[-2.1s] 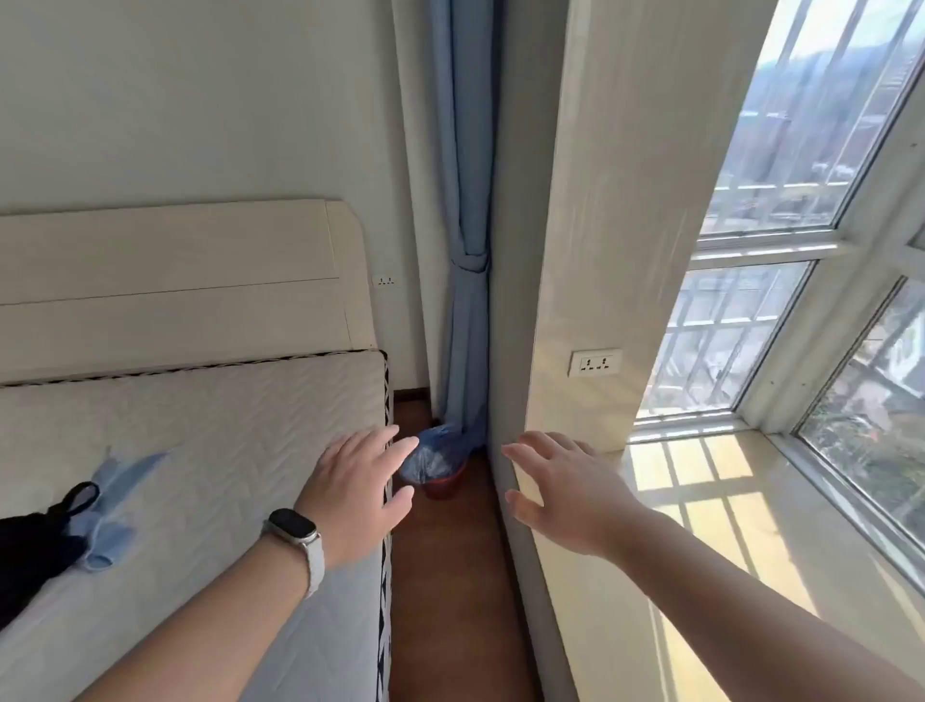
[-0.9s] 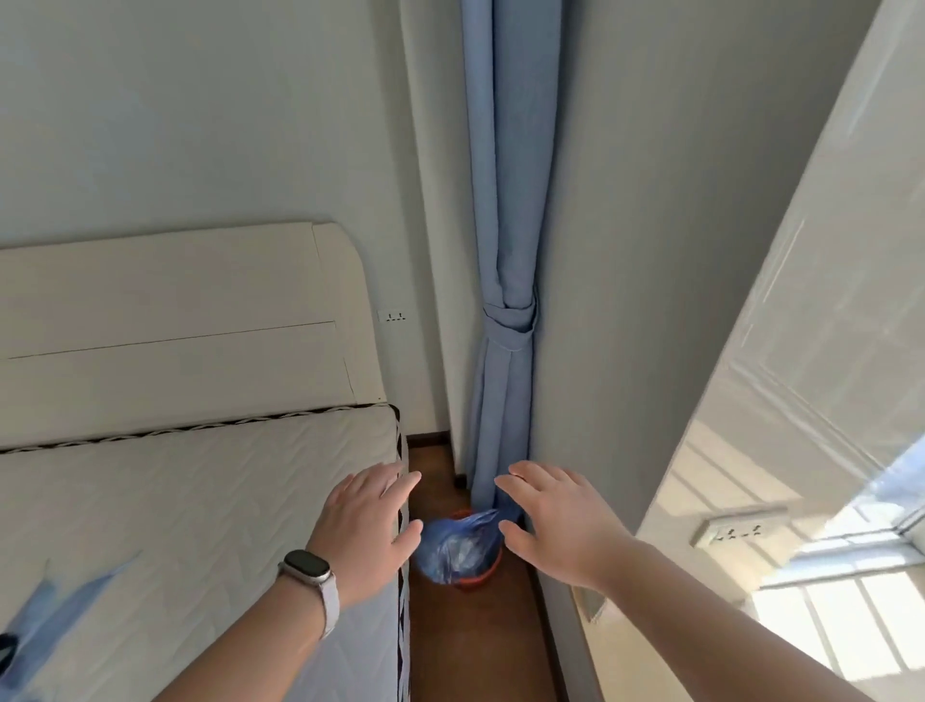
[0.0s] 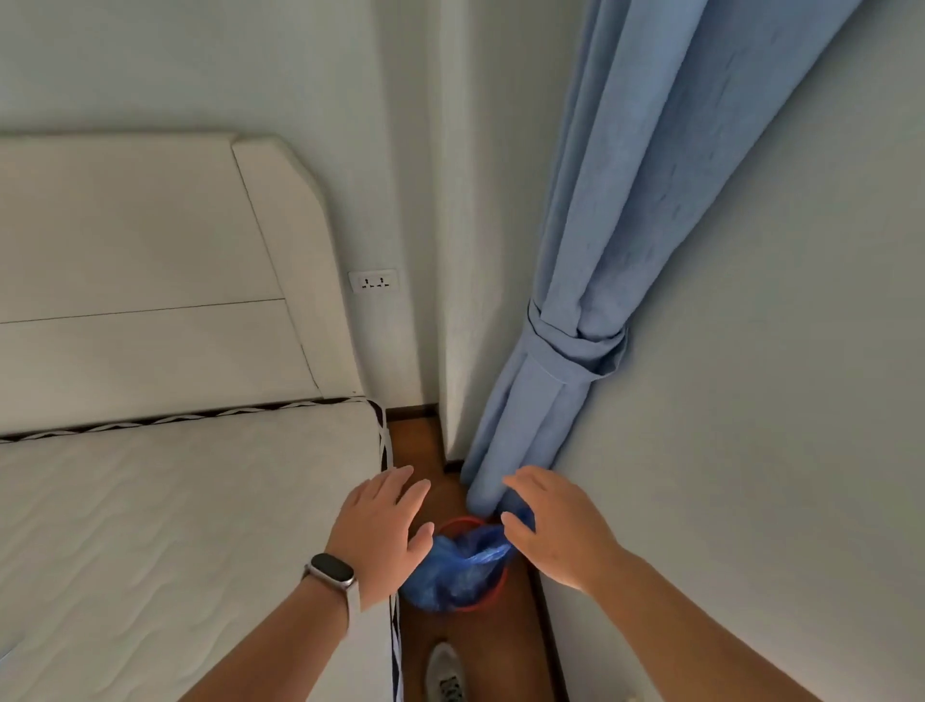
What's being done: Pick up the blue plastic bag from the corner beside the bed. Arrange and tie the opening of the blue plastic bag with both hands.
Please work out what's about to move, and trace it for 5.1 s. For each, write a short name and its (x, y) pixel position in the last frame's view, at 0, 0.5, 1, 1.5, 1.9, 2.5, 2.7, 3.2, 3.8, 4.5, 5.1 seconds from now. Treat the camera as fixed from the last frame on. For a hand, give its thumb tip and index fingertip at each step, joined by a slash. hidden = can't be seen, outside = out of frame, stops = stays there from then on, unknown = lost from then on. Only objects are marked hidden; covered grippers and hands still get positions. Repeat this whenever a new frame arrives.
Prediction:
blue plastic bag: (455, 567) (455, 567) (455, 567) (454, 552) (462, 533) (462, 499) (462, 488) (475, 489) (470, 427) stops
left hand: (431, 525)/(426, 481) (459, 528)/(456, 502) (476, 569)/(473, 544) (478, 560)/(475, 557) (467, 524)/(459, 539) (447, 434)/(455, 453) (447, 390)/(463, 411) (440, 358)/(455, 393) (453, 280)/(473, 273) (475, 275)/(453, 317) (480, 315)/(463, 308)
right hand: (505, 513)/(504, 477) (517, 518)/(519, 499) (519, 527)/(525, 528) (516, 529)/(514, 530) (499, 513)/(493, 518) (479, 441)/(460, 441) (468, 414)/(468, 426) (465, 407)/(490, 419) (471, 329)/(482, 356) (478, 315)/(481, 287) (476, 324)/(465, 329)

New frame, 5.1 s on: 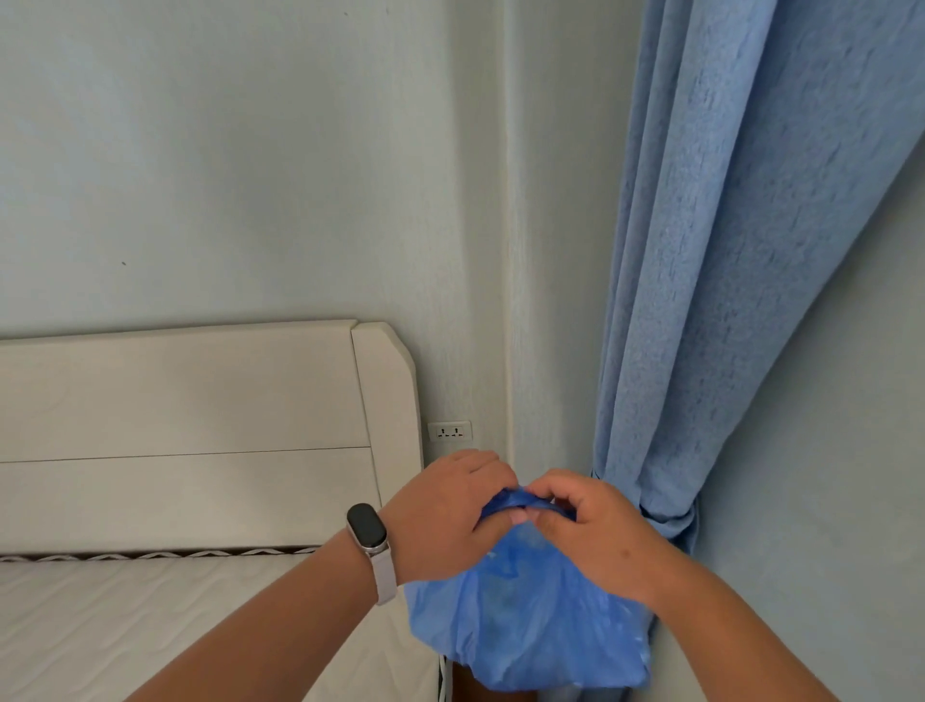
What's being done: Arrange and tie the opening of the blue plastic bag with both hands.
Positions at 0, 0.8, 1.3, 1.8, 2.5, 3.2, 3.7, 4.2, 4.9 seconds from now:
blue plastic bag: (523, 608) (514, 641) (529, 632) (517, 636) (535, 620) (487, 620) (486, 643) (498, 675) (441, 687)
left hand: (528, 504)/(514, 494) (515, 484)/(515, 514) (505, 478)/(506, 508) (483, 487)/(490, 487) (481, 450)/(470, 469) (414, 484)/(406, 495) (465, 482)/(455, 503) (494, 496)/(505, 500) (444, 475)/(457, 492)
right hand: (528, 507)/(517, 513) (518, 555)/(506, 495) (550, 478)/(535, 485) (543, 485)/(533, 498) (573, 450)/(582, 461) (618, 455)/(631, 473) (535, 480)/(542, 507) (501, 503)/(503, 528) (479, 579)/(508, 580)

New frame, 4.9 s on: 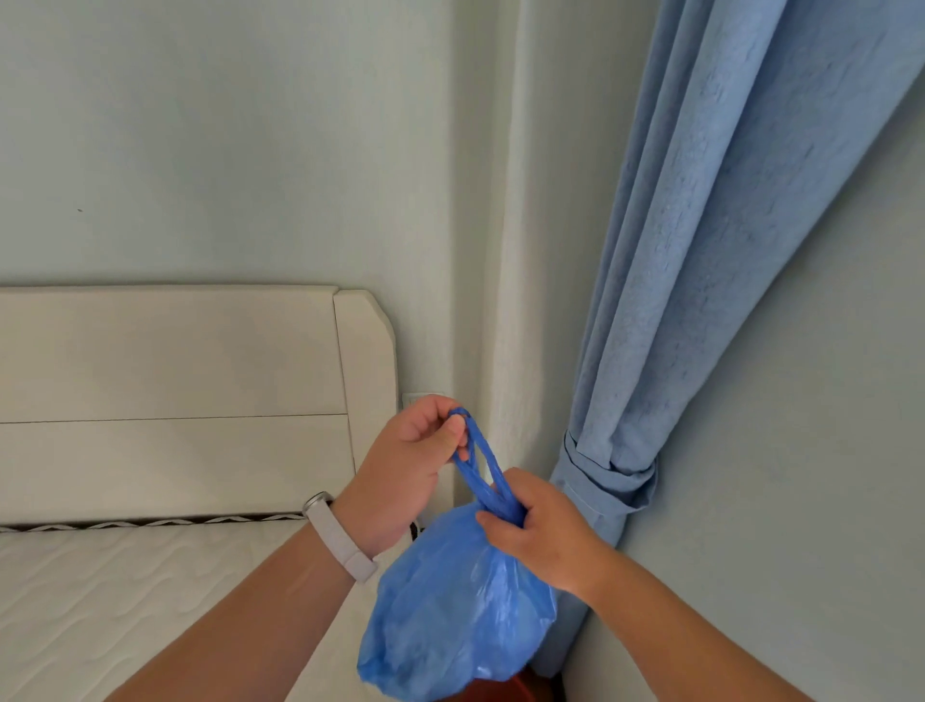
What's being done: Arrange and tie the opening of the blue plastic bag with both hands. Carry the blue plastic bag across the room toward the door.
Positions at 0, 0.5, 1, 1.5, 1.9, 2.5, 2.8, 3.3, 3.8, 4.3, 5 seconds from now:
blue plastic bag: (455, 601) (464, 666) outside outside hidden hidden hidden hidden hidden hidden hidden
left hand: (459, 419)/(473, 433) (430, 450)/(448, 465) (409, 537)/(437, 557) outside unknown
right hand: (481, 515)/(507, 516) (487, 565)/(496, 565) outside outside unknown

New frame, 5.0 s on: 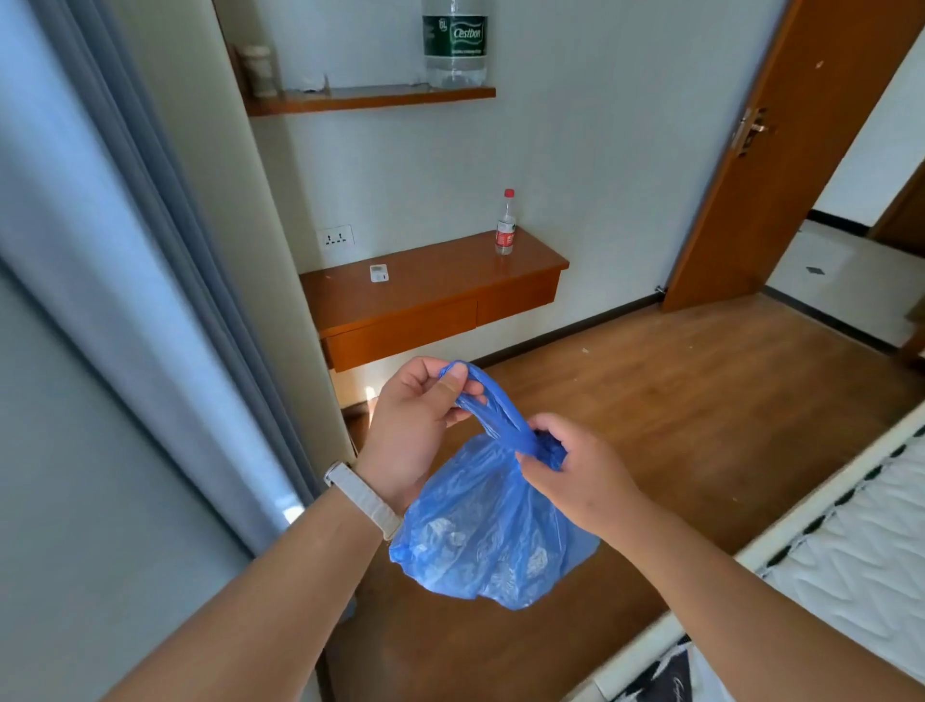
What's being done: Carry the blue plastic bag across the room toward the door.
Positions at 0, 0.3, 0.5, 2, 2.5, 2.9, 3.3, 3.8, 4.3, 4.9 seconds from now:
blue plastic bag: (488, 524) (476, 446) (485, 384) (684, 222) (757, 220) (819, 197) (827, 193) (833, 160) (851, 152) (912, 149)
left hand: (458, 367)/(470, 379) (456, 318)/(465, 328) (472, 276)/(477, 283) (715, 175)/(717, 178) (793, 173)/(795, 174) (845, 149)/(850, 147) (856, 149)/(858, 150) (872, 123)/(874, 123) (889, 118)/(890, 119) outside
right hand: (519, 456)/(515, 439) (498, 399)/(494, 388) (503, 353)/(500, 344) (706, 229)/(711, 222) (777, 224)/(779, 219) (830, 205)/(834, 200) (843, 196)/(847, 190) (848, 168)/(855, 161) (863, 155)/(867, 152) (920, 155)/outside

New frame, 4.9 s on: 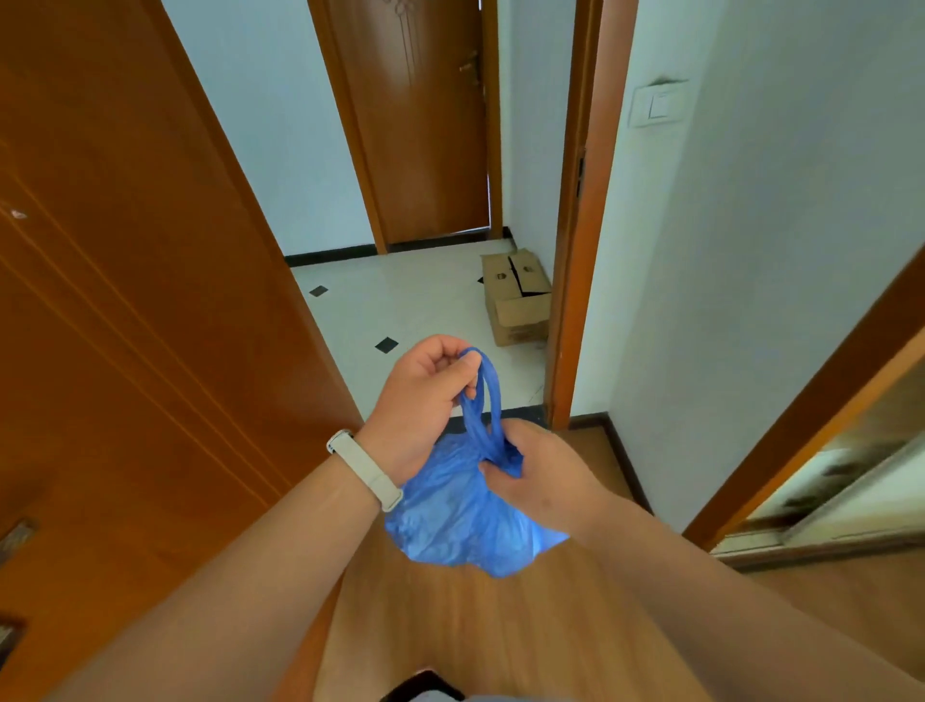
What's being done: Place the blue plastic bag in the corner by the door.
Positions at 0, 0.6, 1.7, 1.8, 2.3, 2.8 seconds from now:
blue plastic bag: (465, 507) (492, 346) (569, 285) (580, 285) (609, 315) (616, 390)
left hand: (473, 359)/(480, 363) (520, 246)/(519, 249) (600, 244)/(599, 243) (611, 247)/(611, 245) (644, 292)/(642, 289) (629, 380)/(628, 376)
right hand: (481, 466)/(490, 459) (523, 339)/(531, 335) (589, 307)/(592, 305) (597, 307)/(601, 306) (617, 338)/(625, 342) (608, 404)/(617, 410)

